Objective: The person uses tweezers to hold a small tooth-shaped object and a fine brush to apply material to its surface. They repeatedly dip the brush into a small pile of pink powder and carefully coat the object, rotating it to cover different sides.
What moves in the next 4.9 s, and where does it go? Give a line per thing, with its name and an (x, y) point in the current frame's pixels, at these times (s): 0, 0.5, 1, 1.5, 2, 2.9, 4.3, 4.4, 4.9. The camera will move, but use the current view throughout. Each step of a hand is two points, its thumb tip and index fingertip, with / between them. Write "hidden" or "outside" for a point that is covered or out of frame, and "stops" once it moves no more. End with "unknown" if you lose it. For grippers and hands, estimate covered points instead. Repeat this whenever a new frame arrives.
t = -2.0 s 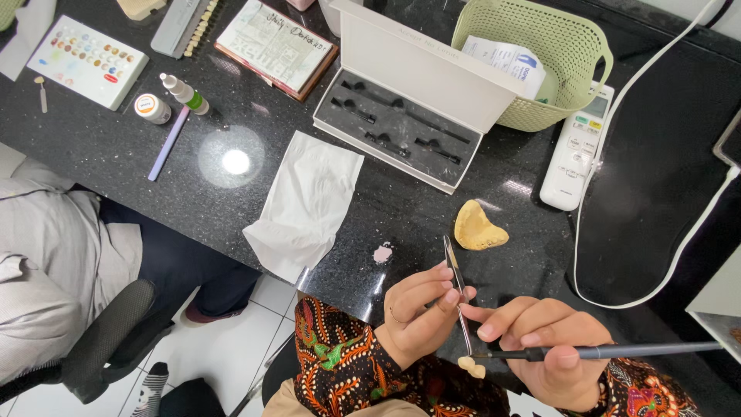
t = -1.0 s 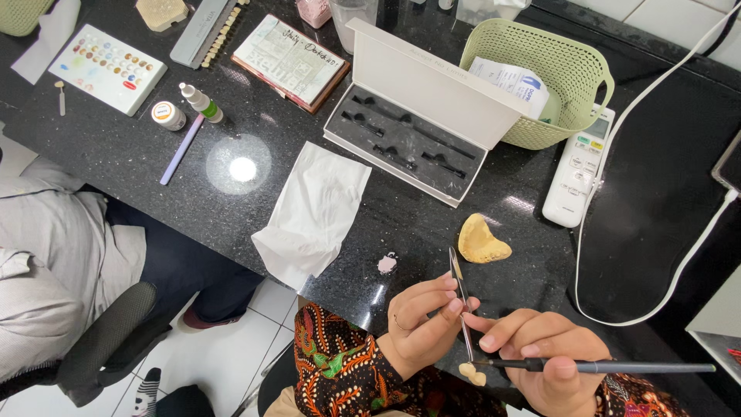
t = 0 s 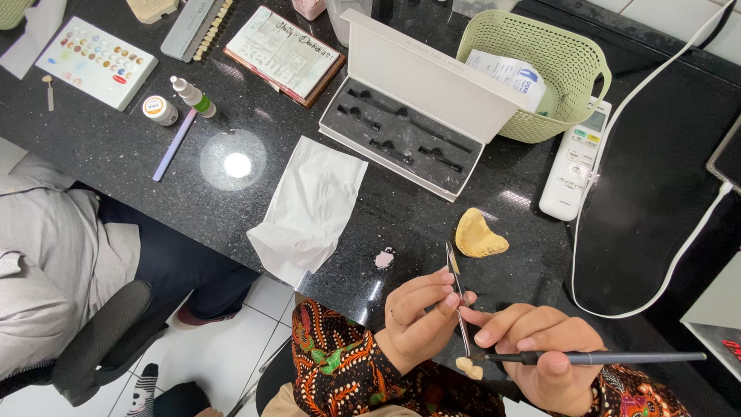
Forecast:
fine brush with dark handle: (591, 358) (590, 355) (591, 358) (598, 343) (617, 346) stops
right hand: (564, 356)/(528, 347) (565, 356)/(527, 347) (562, 357)/(529, 345) (579, 352)/(538, 332) (590, 353)/(539, 339) (591, 362)/(542, 338) stops

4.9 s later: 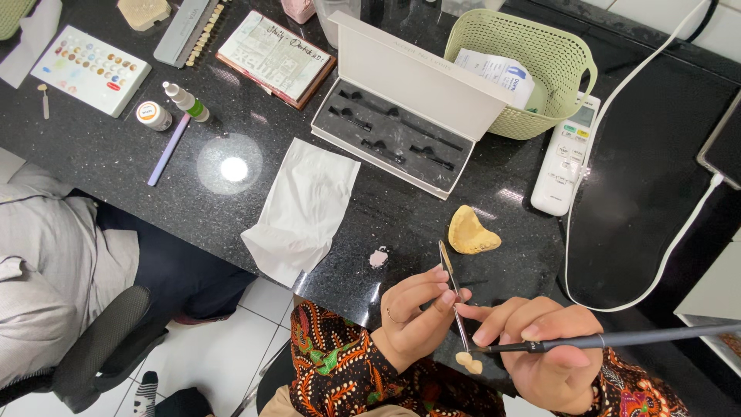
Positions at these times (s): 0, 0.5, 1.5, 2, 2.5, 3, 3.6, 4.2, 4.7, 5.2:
metal tweezers: (454, 293) (453, 293) (475, 318) (477, 341) (479, 342) (473, 327) (481, 332) stops
fine brush with dark handle: (608, 339) (604, 337) (626, 335) (603, 349) (567, 363) (616, 347) (576, 373) stops
small tooth-shaped dental piece: (469, 363) (466, 360) (444, 265) (456, 295) (455, 292) (452, 265) (459, 314) (461, 321) stops
left hand: (463, 291)/(452, 293) (463, 289)/(453, 293) (477, 331)/(476, 308) (474, 352)/(482, 332) (470, 350)/(486, 309) (467, 335)/(475, 313) (482, 343)/(490, 322) stops
right hand: (579, 353)/(533, 332) (579, 350)/(532, 331) (604, 335)/(576, 314) (553, 334)/(562, 315) (536, 352)/(549, 329) (561, 331)/(561, 309) (548, 365)/(559, 344) (555, 360)/(557, 338) stops

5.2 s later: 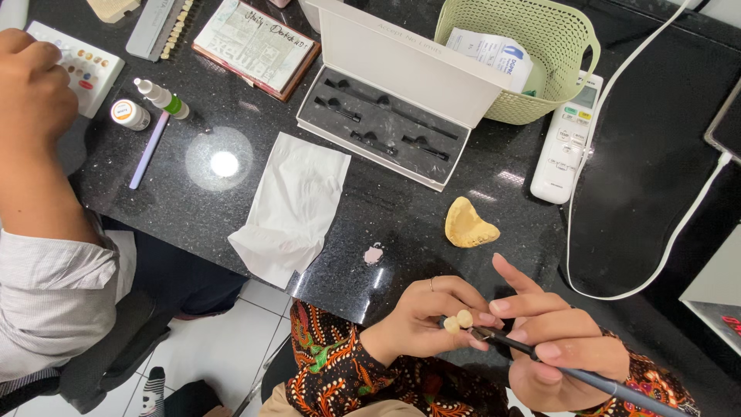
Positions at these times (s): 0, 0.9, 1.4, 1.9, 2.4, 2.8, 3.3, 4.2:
metal tweezers: (479, 334) (480, 332) (480, 332) (480, 333) (479, 332) (465, 300) (462, 291) (464, 300)
fine brush with dark handle: (579, 374) (579, 371) (579, 372) (580, 374) (585, 372) (593, 281) (504, 270) (520, 267)
small tooth-shaped dental piece: (459, 321) (458, 319) (458, 321) (459, 322) (456, 318) (443, 245) (438, 235) (445, 246)
left hand: (481, 347)/(485, 323) (481, 345)/(485, 321) (482, 346)/(485, 322) (482, 346)/(483, 323) (480, 346)/(483, 322) (459, 309)/(467, 286) (455, 300)/(460, 278) (460, 306)/(468, 289)
right hand: (551, 366)/(553, 340) (555, 365)/(557, 339) (559, 364)/(559, 340) (558, 365)/(557, 341) (573, 365)/(566, 337) (555, 295)/(555, 280) (516, 265)/(506, 262) (517, 272)/(509, 264)

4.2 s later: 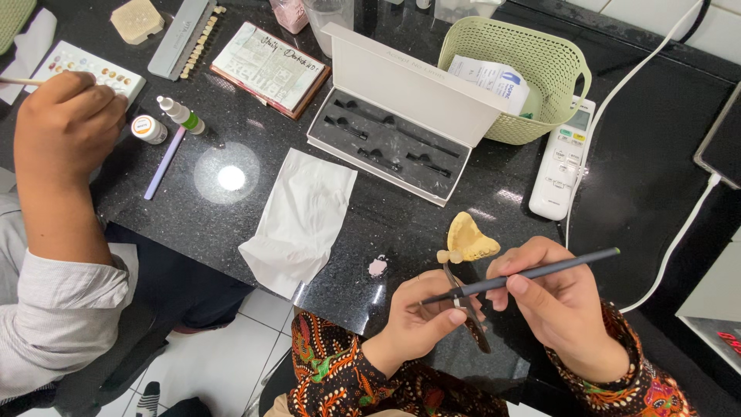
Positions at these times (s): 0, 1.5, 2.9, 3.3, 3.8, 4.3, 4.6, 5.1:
metal tweezers: (465, 308) (463, 309) (465, 308) (463, 303) (485, 287) (480, 242) (423, 180) (446, 193)
fine brush with dark handle: (519, 276) (514, 275) (516, 270) (548, 299) (603, 330) (618, 360) (607, 307) (556, 306)
small tooth-shaped dental piece: (448, 256) (449, 254) (449, 256) (442, 271) (425, 355) (441, 360) (414, 308) (429, 296)
left hand: (462, 313)/(470, 298) (460, 314)/(471, 293) (461, 315)/(469, 292) (469, 315)/(470, 295) (497, 295)/(475, 283) (479, 247)/(470, 258) (438, 190)/(413, 204) (460, 196)/(438, 209)
right hand: (516, 280)/(508, 273) (513, 279)/(505, 268) (515, 274)/(505, 267) (577, 297)/(538, 292) (584, 332)/(563, 292) (577, 366)/(581, 343) (566, 321)/(549, 304) (503, 296)/(511, 261)

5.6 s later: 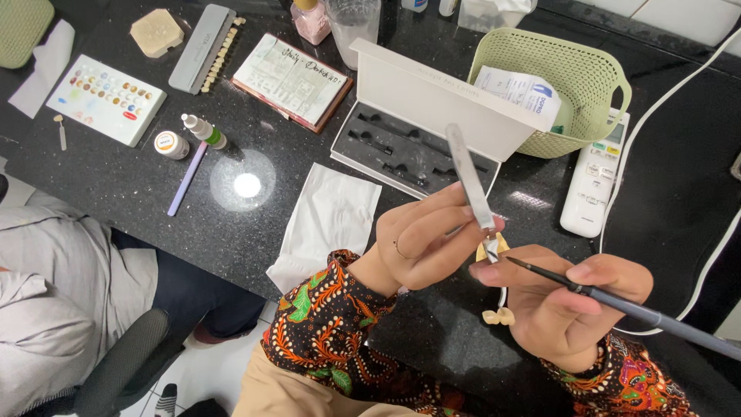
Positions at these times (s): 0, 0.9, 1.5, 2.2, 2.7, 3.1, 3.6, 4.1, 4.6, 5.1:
metal tweezers: (480, 208) (467, 208) (471, 213) (473, 215) (473, 217) (473, 217) (475, 217) (476, 217) (462, 198) (425, 165)
fine brush with dark handle: (628, 307) (627, 318) (629, 327) (619, 336) (620, 340) (620, 340) (619, 343) (617, 342) (656, 274) (505, 296)
small tooth-shaped dental piece: (498, 316) (485, 315) (486, 322) (486, 324) (486, 325) (487, 325) (487, 323) (487, 323) (481, 302) (456, 266)
left hand: (485, 220)/(487, 223) (472, 210)/(497, 219) (481, 226)/(502, 225) (484, 229)/(503, 228) (485, 230)/(503, 231) (486, 231)/(503, 229) (486, 232)/(505, 229) (485, 231)/(505, 231) (467, 203)/(490, 207) (409, 165)/(455, 167)
right hand: (558, 283)/(564, 266) (578, 321)/(574, 308) (566, 329)/(566, 311) (558, 322)/(556, 315) (559, 328)/(558, 318) (562, 326)/(559, 318) (559, 332)/(559, 322) (557, 326)/(560, 317) (624, 275)/(614, 266) (445, 293)/(452, 284)

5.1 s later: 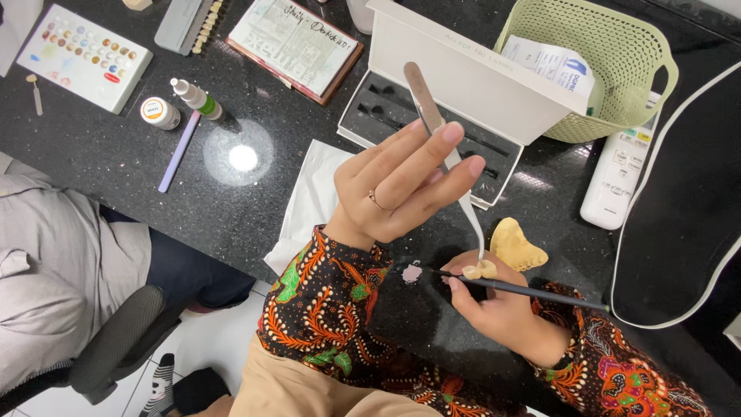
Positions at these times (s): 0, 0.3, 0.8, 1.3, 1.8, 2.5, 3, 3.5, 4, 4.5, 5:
metal tweezers: (448, 151) (463, 161) (470, 165) (470, 165) (484, 188) (523, 222) (528, 227) stops
fine brush with dark handle: (518, 290) (515, 284) (515, 286) (517, 284) (656, 286) (650, 355) (647, 355) stops
small tooth-shaped dental piece: (479, 270) (491, 280) (496, 285) (496, 288) (495, 304) (505, 339) stops
left hand: (428, 150)/(484, 155) (441, 160)/(496, 166) (448, 166)/(503, 170) (450, 168)/(506, 172) (477, 187)/(521, 197) (518, 233)/(560, 234) (519, 250)/(554, 240) (518, 240)/(560, 241) (524, 244)/(559, 243) stops
right hand: (453, 283)/(461, 274) (452, 283)/(454, 275) (448, 286)/(452, 276) (451, 286)/(453, 277) (591, 261)/(610, 258) (589, 341)/(646, 330) (582, 342)/(631, 328) stops

